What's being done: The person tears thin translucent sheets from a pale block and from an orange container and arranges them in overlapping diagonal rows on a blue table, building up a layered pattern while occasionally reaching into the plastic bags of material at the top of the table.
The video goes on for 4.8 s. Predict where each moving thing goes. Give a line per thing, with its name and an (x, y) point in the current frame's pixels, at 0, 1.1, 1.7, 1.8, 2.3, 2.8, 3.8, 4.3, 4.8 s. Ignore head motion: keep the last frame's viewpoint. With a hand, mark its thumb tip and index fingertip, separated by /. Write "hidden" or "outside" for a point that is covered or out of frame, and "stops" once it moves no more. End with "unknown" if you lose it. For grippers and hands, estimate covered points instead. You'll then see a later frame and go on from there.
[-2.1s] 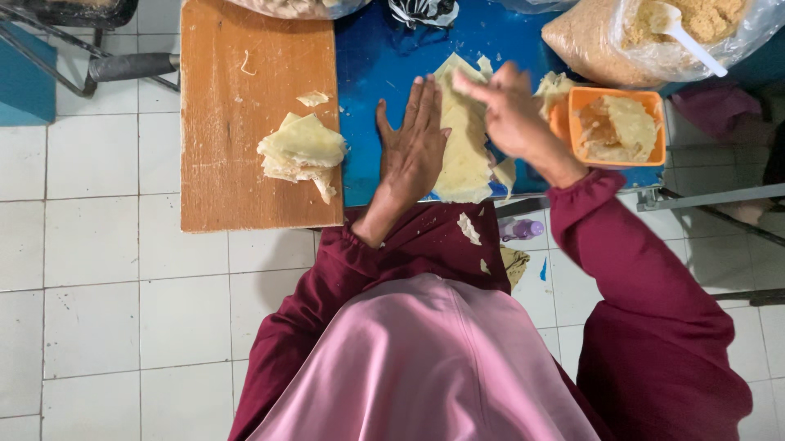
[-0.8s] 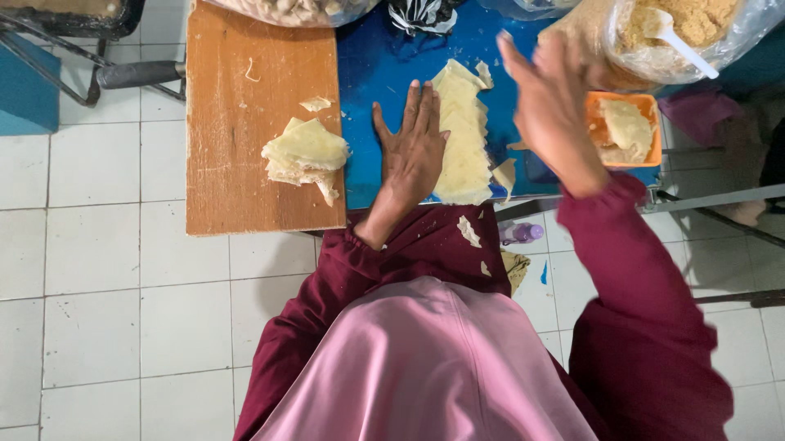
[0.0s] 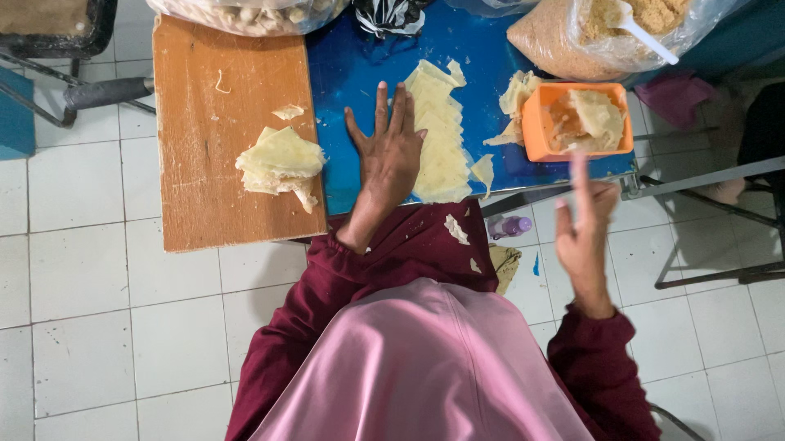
white plastic spoon: (640, 34) (640, 34) (627, 31) (627, 31) (613, 33) (575, 97) (468, 185) (647, 26) (631, 38)
left hand: (422, 130)/(407, 94) (421, 130)/(407, 88) (422, 142)/(407, 99) (420, 153)/(407, 117) (421, 188)/(404, 170) (421, 191)/(404, 180) (434, 196)/(424, 178) stops
right hand: (561, 204)/(577, 155) (651, 119)/(663, 83) (652, 57)/(648, 43) (651, 58)/(643, 43) (639, 55)/(629, 39) (595, 122)/(590, 102) (512, 213)/(489, 198) (686, 68)/(667, 44) (469, 216)/(480, 197)

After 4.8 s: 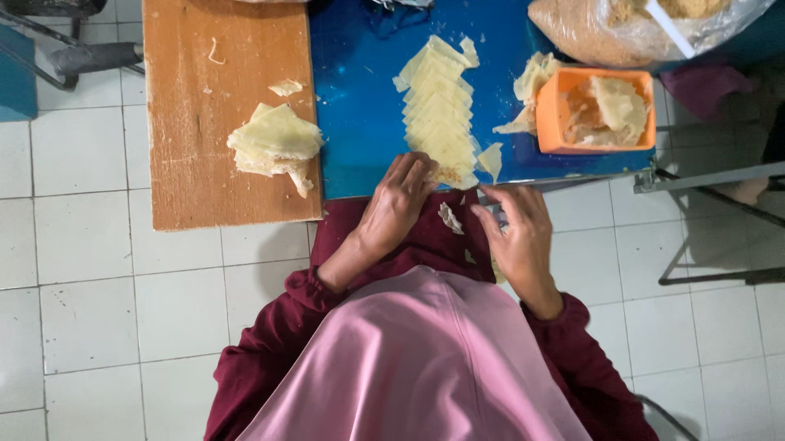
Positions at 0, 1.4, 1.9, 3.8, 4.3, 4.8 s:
thin pale yellow pastry wrapper: (451, 170) (445, 167) (446, 155) hidden hidden hidden
left hand: (434, 185)/(434, 166) (437, 167)/(433, 164) (436, 156)/(435, 155) (437, 191)/(453, 166) (436, 182)/(441, 162) (427, 167)/(413, 156)
right hand: (473, 206)/(485, 187) (446, 168)/(447, 158) (452, 156)/(451, 148) outside (694, 32)/(691, 21) (700, 36)/(696, 22)

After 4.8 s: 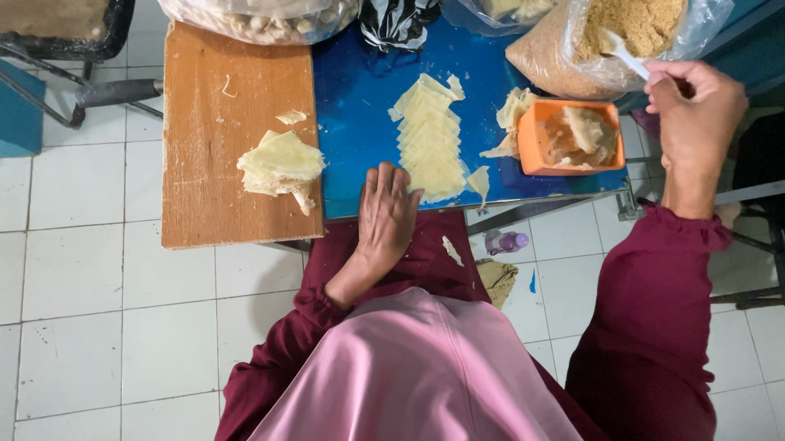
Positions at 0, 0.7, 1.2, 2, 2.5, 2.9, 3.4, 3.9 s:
white plastic spoon: (628, 58) (463, 183) (458, 189) (632, 60) stops
left hand: (420, 193)/(407, 182) (416, 193)/(403, 179) (415, 188)/(412, 183) (430, 207)/(429, 183) (430, 203)/(429, 185) (435, 213)/(431, 188) (423, 185)/(429, 180) (428, 179)/(427, 178)
right hand: (657, 75)/(652, 63) (494, 196)/(489, 185) (493, 200)/(492, 195) (575, 115)/(572, 117) (459, 208)/(463, 190) (452, 196)/(449, 188) (449, 185)/(444, 176) (439, 189)/(444, 181)

